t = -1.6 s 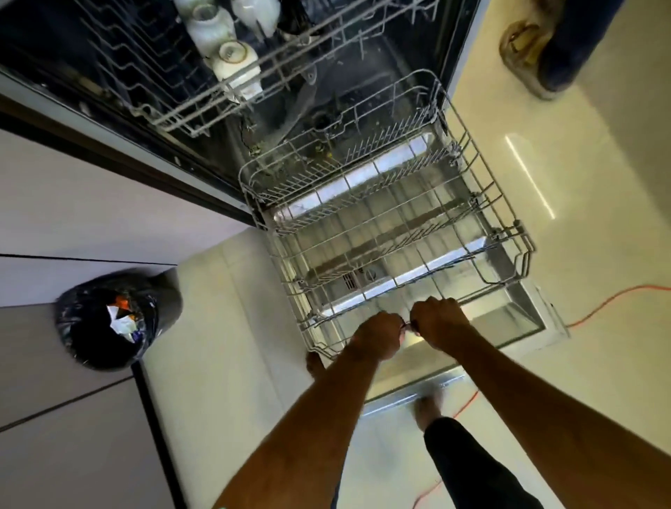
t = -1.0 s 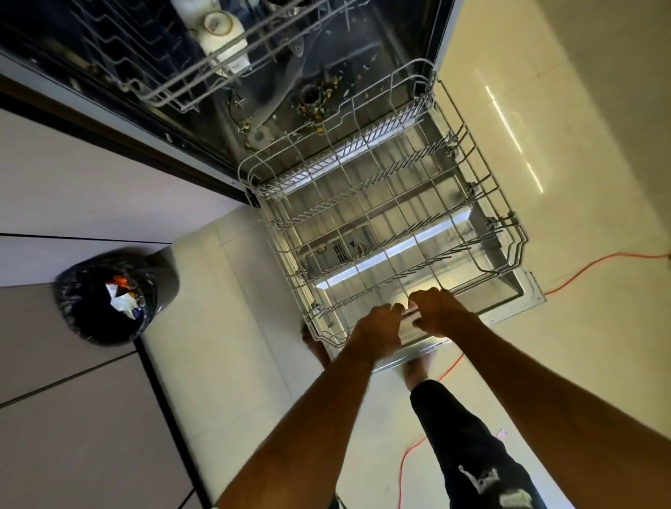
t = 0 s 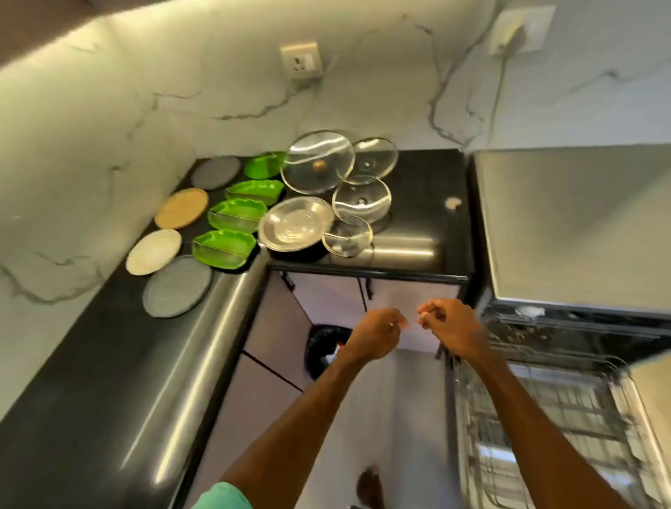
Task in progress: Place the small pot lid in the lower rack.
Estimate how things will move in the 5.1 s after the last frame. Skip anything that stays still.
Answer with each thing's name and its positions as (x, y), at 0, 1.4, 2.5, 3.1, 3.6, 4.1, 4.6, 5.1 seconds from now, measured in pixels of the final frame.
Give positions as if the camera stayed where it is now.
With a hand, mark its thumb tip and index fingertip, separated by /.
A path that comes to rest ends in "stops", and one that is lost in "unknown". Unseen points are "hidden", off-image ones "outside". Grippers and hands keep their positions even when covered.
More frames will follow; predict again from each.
smallest glass lid with black knob: (347, 236) (351, 234) (394, 261) (453, 382) (606, 491) (565, 495) (528, 446) (524, 451)
small glass lid with black knob: (362, 199) (361, 198) (396, 244) (452, 357) (546, 410) (514, 406) (501, 408) (511, 405)
left hand: (394, 327)/(403, 328) (344, 244)/(342, 245) (373, 245)/(381, 256) (433, 343)/(439, 357) (535, 401)/(534, 396) (494, 407)/(506, 395) (483, 411)/(495, 398) (492, 408)/(506, 395)
right hand: (424, 320)/(419, 317) (375, 198)/(382, 208) (410, 266)/(417, 261) (473, 400)/(471, 398) outside outside/(572, 507) (533, 469)/(535, 450) (512, 457)/(529, 445)

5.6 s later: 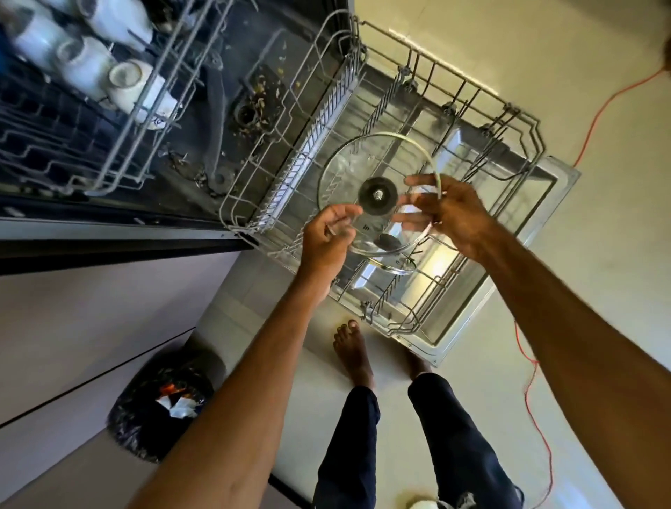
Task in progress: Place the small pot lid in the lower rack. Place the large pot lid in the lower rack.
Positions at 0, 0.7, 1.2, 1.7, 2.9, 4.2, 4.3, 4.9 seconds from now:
small glass lid with black knob: (379, 195) (399, 218) (402, 225) (401, 255) stops
left hand: (350, 236)/(358, 218) (372, 274)/(366, 260) (370, 273)/(358, 259) (319, 333)/(323, 315) unknown
right hand: (413, 201)/(407, 185) (433, 225)/(415, 210) (409, 247)/(414, 219) (378, 303)/(373, 284) unknown

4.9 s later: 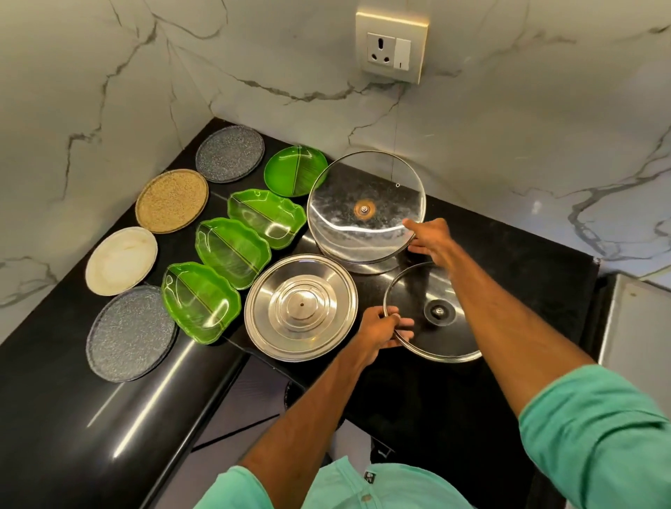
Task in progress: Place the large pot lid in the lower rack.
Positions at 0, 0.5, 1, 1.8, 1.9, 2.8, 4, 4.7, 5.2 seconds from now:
medium glass lid with black knob: (438, 312) (439, 308) (440, 310) (488, 400) (489, 435) outside outside outside outside
large glass lid with copper-colored center: (366, 208) (366, 208) (367, 208) (417, 235) (430, 262) outside outside outside outside
left hand: (397, 318)/(398, 312) (401, 302)/(391, 299) (387, 234)/(392, 238) (410, 291)/(417, 275) (411, 323)/(419, 304) outside outside outside outside
right hand: (400, 219)/(411, 230) (428, 246)/(451, 234) (467, 331)/(462, 322) (507, 432)/(514, 410) (507, 470)/(519, 446) outside outside outside outside

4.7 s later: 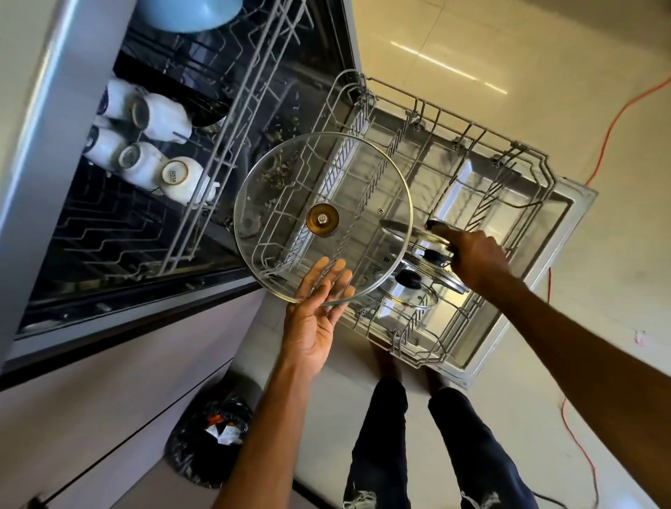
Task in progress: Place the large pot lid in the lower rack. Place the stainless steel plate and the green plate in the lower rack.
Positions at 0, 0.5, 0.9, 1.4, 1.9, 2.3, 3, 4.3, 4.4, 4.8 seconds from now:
medium glass lid with black knob: (421, 237) (438, 242) (447, 249) stops
large glass lid with copper-colored center: (323, 219) (338, 206) (422, 152) (474, 170) (464, 173) (450, 208) (456, 207) hidden hidden hidden
left hand: (330, 285)/(329, 262) (343, 271)/(343, 250) (402, 217)/(405, 210) (423, 252)/(415, 209) (418, 258)/(409, 210) (413, 258)/(408, 210) (419, 259)/(395, 216) outside outside outside
right hand: (452, 258)/(435, 224) (460, 267)/(471, 233) (477, 168)/(471, 146) (533, 161)/(522, 162) (522, 173)/(502, 154) (506, 221)/(479, 187) (490, 232)/(505, 193) unknown

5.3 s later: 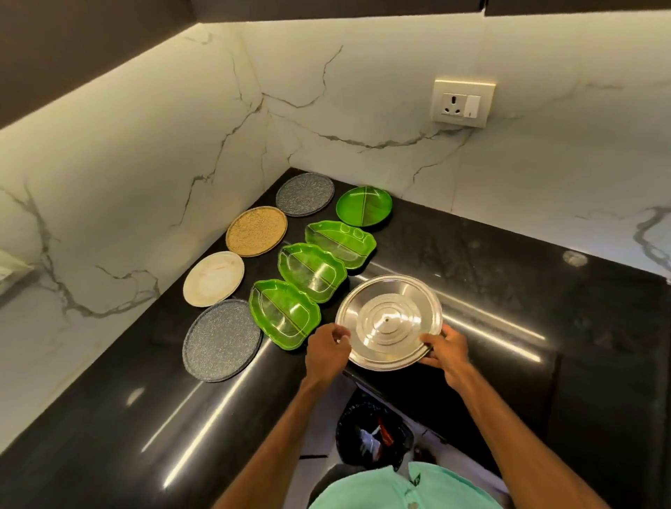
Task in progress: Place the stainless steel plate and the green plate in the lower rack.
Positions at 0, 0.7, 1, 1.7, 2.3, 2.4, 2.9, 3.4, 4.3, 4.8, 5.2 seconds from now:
stainless steel plate: (388, 321) (400, 331) (397, 352) outside outside outside hidden hidden outside outside outside
green leaf-shaped plate: (284, 313) (282, 311) (284, 323) (395, 430) outside outside outside outside outside outside outside
left hand: (345, 341)/(350, 338) (297, 336)/(300, 338) (293, 357)/(292, 358) (362, 474)/(367, 474) outside outside outside outside outside outside outside
right hand: (422, 340)/(425, 324) (432, 356)/(440, 340) (419, 393)/(431, 377) outside outside unknown

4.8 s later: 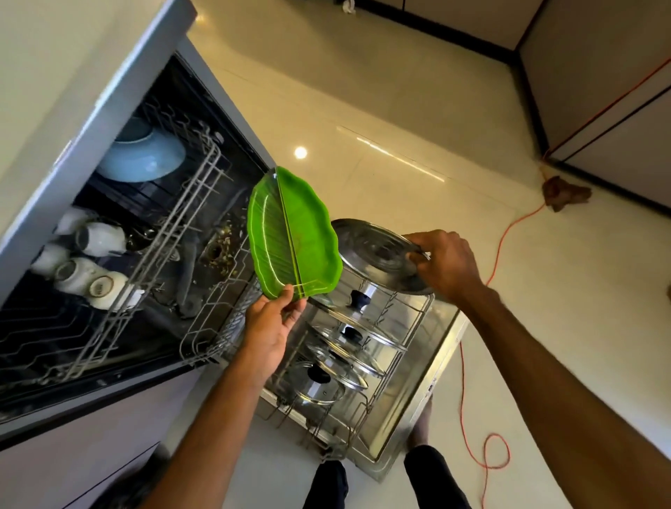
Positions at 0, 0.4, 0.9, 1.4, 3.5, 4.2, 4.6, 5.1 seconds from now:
stainless steel plate: (380, 256) (380, 267) (374, 281) stops
green leaf-shaped plate: (294, 233) (296, 238) (300, 240) (267, 265) (216, 364) (213, 366) (223, 355) (228, 355)
left hand: (292, 290)/(291, 289) (296, 292)/(295, 288) (300, 293)/(297, 292) (268, 319)/(264, 311) (212, 380)/(213, 380) (210, 378)/(205, 378) (218, 348)/(212, 354) (233, 354)/(232, 363)
right hand: (415, 255)/(403, 251) (414, 267)/(401, 264) (399, 291)/(389, 276) (354, 275)/(355, 259) (259, 375)/(257, 375) (256, 389)/(240, 387) (249, 392)/(240, 394) (258, 389)/(249, 388)

